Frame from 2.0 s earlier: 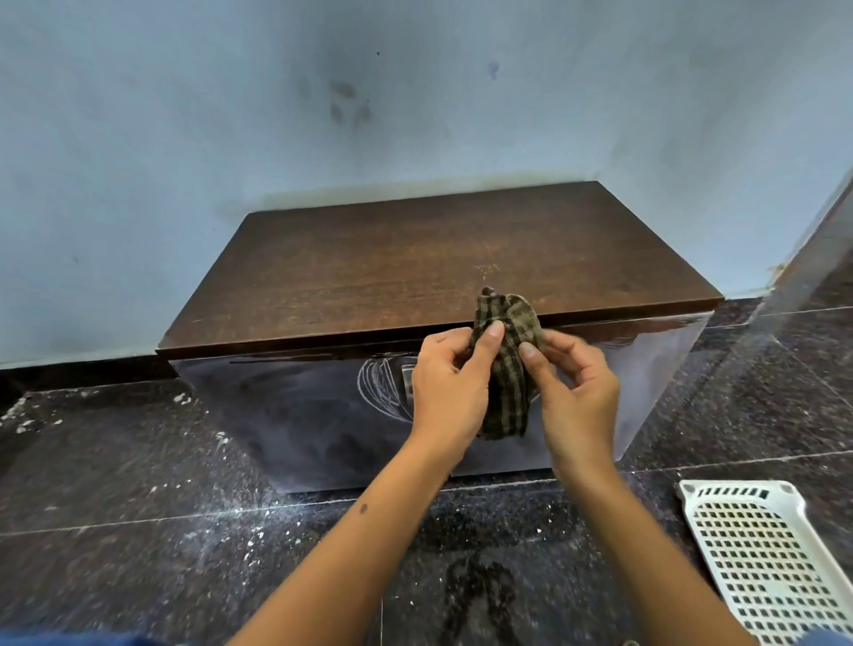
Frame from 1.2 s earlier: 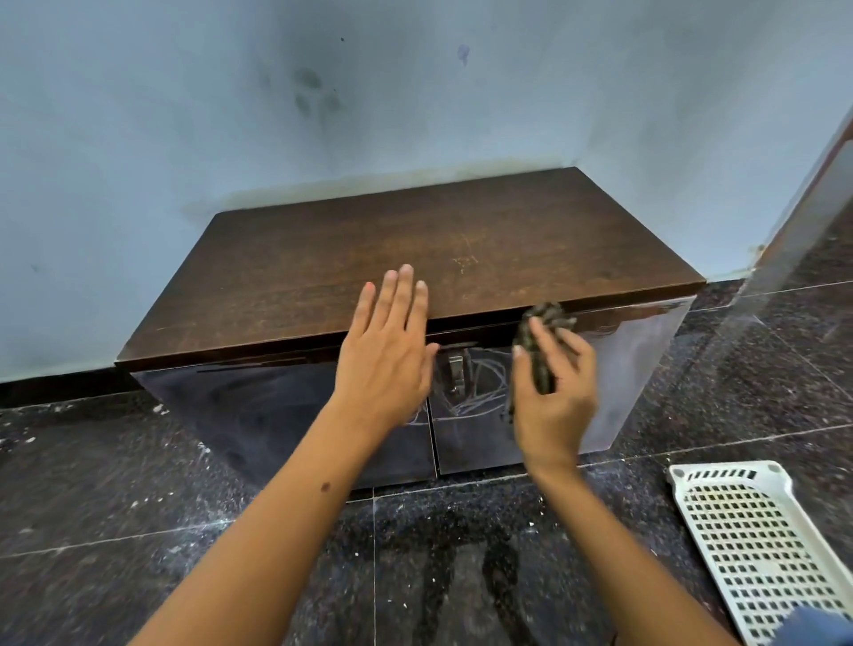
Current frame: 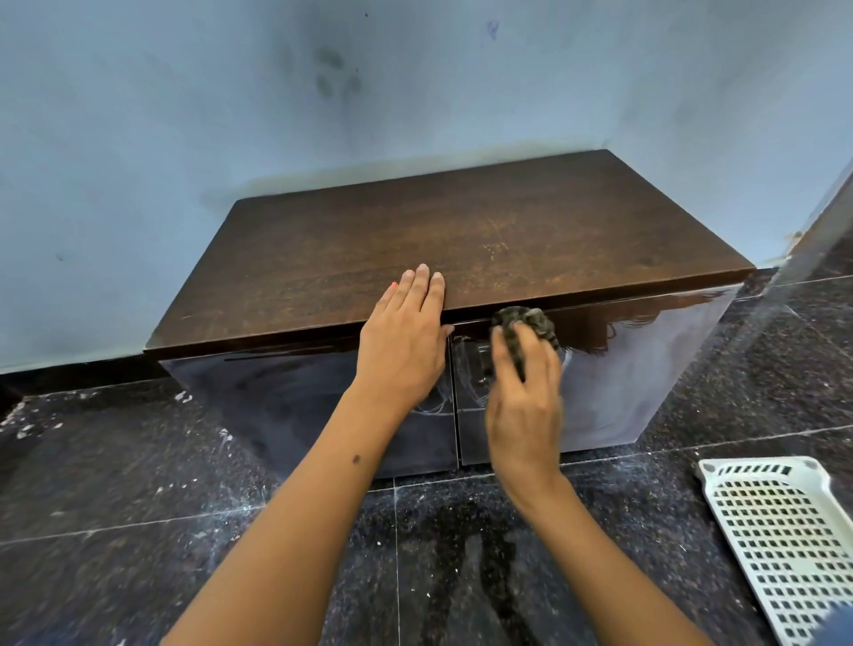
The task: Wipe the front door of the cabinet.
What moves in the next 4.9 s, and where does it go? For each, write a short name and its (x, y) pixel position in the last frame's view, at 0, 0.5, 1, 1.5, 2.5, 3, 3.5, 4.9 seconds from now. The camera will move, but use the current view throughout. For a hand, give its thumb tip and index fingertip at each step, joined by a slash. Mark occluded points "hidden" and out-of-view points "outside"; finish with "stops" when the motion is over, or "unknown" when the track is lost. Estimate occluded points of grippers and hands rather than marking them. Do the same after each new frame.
dark green checked cloth: (522, 333) (476, 355) (434, 433) (443, 383) (535, 371) (533, 362) (570, 336) (591, 320)
left hand: (448, 314)/(435, 261) (442, 309)/(433, 262) (441, 308)/(434, 263) (456, 325)/(436, 262) (450, 328)/(433, 267) (450, 329)/(433, 268) (467, 332)/(444, 263) (485, 322)/(482, 256)
right hand: (511, 379)/(507, 333) (446, 409)/(446, 358) (448, 410)/(462, 391) (434, 388)/(454, 355) (517, 416)/(530, 373) (525, 401)/(506, 369) (558, 381)/(542, 338) (573, 356)/(581, 312)

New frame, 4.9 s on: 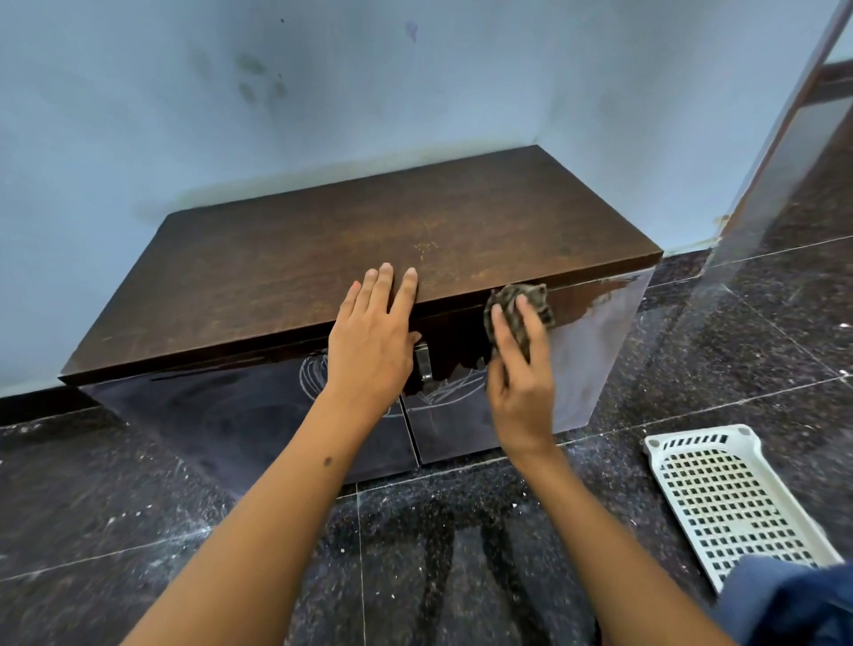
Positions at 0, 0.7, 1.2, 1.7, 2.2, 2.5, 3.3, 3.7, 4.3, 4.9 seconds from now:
dark green checked cloth: (517, 312) (556, 308) (535, 313) (547, 321) (625, 306) (614, 321) (565, 358) (523, 381) (459, 386) (466, 403)
left hand: (417, 321)/(407, 256) (418, 323)/(408, 261) (445, 306)/(409, 262) (476, 308)/(445, 263) (466, 311)/(447, 265) (460, 313)/(444, 265) (437, 319)/(416, 270) (416, 319)/(400, 273) (397, 327)/(378, 280) (378, 334)/(363, 285)
right hand: (504, 348)/(507, 305) (536, 333)/(551, 298) (514, 346)/(524, 307) (529, 349)/(542, 309) (616, 313)/(648, 281) (607, 330)/(639, 297) (554, 361)/(586, 334) (515, 380)/(547, 353) (445, 393)/(478, 355) (457, 404)/(487, 375)

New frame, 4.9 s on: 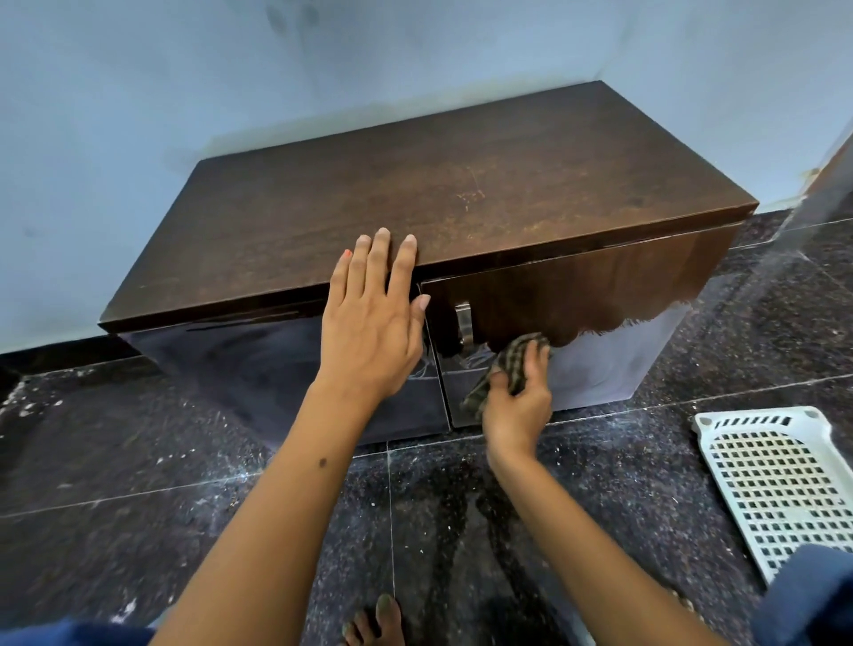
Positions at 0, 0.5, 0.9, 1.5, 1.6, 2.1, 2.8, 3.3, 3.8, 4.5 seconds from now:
dark green checked cloth: (507, 369) (486, 358) (469, 372) (454, 377) (446, 381) (432, 383) (454, 404) (458, 379) (445, 390) (486, 351)
left hand: (419, 291)/(403, 236) (422, 311)/(400, 244) (429, 368)/(434, 307) (417, 361)/(428, 301) (417, 362)/(426, 301) (411, 362)/(419, 303) (429, 367)/(433, 304) (433, 368)/(434, 307) stops
right hand: (497, 369)/(531, 341) (474, 370)/(506, 328) (457, 379)/(486, 343) (446, 374)/(476, 346) (439, 383)/(465, 353) (424, 378)/(449, 350) (454, 394)/(471, 375) (442, 380)/(463, 362) (429, 388)/(432, 372) (471, 375)/(488, 333)

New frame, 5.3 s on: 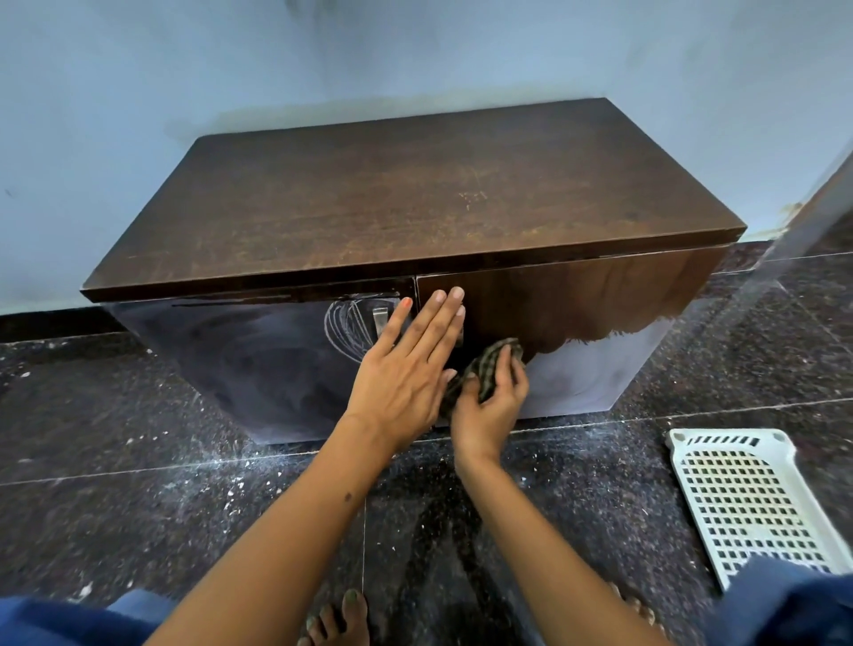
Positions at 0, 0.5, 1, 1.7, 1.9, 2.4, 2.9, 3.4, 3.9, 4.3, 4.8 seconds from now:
dark green checked cloth: (485, 368) (514, 371) (537, 350) (578, 352) (562, 347) (586, 352) (609, 342) (613, 330) (612, 347) (618, 356) (647, 328)
left hand: (455, 358)/(453, 292) (460, 364)/(460, 299) (466, 366)/(459, 303) (468, 368)/(460, 305) (473, 366)/(459, 305) (477, 365)/(460, 306) stops
right hand: (474, 375)/(506, 345) (508, 370)/(542, 347) (528, 354)/(567, 327) (576, 351)/(612, 335) (553, 355)/(587, 329) (584, 355)/(622, 334) (605, 342)/(648, 325) (601, 338)/(644, 314) (607, 350)/(647, 329) (621, 356)/(658, 340) (637, 337)/(682, 314)

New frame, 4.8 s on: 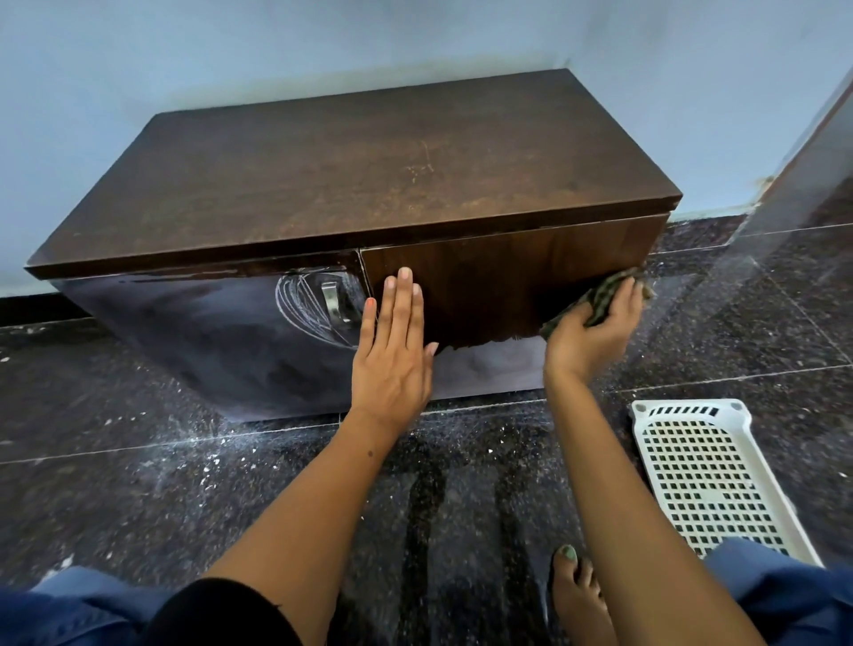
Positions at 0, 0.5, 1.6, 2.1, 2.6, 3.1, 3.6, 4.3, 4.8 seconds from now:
dark green checked cloth: (597, 300) (579, 296) (564, 326) (546, 320) (503, 361) (474, 358) (492, 351) (525, 367) (566, 344)
right hand: (587, 309)/(631, 286) (567, 309)/(615, 282) (561, 330)/(599, 311) (539, 323)/(579, 307) (512, 354)/(518, 334) (476, 355)/(492, 336) (497, 346)/(523, 332) (538, 365)/(544, 350) (556, 347)/(593, 332)

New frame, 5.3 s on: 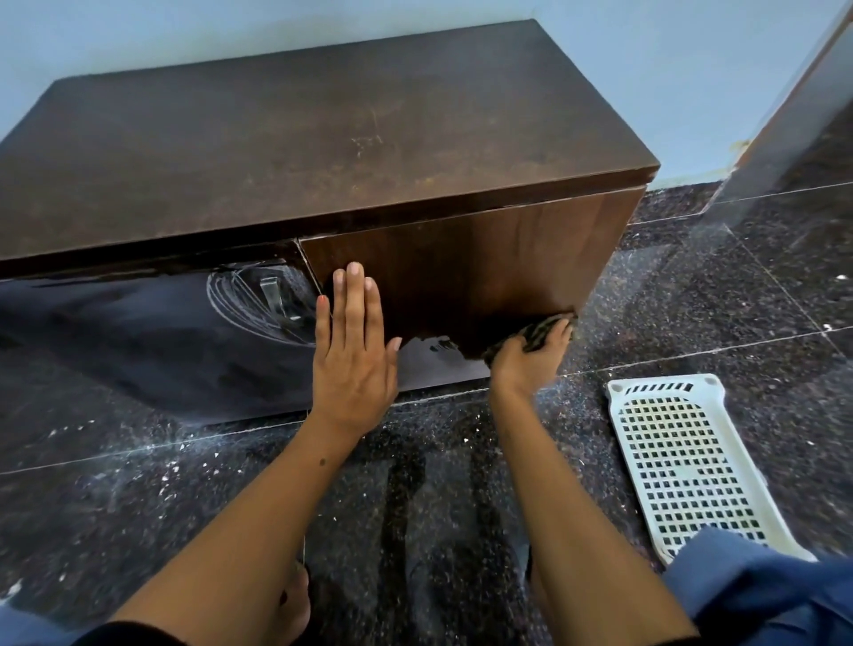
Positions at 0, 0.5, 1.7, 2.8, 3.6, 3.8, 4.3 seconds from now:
dark green checked cloth: (533, 334) (515, 363) (504, 390) (464, 355) (406, 353) (402, 371) (394, 365)
left hand: (394, 330)/(363, 275) (392, 331)/(361, 276) (388, 336)/(362, 277) (360, 338)/(341, 278) (344, 343)/(335, 280) (333, 341)/(333, 280) (324, 344)/(323, 283)
right hand: (519, 342)/(563, 323) (525, 360)/(549, 347) (520, 381)/(517, 369) (463, 353)/(494, 339) (386, 361)/(431, 337) (400, 372)/(436, 353) (392, 365)/(427, 350)

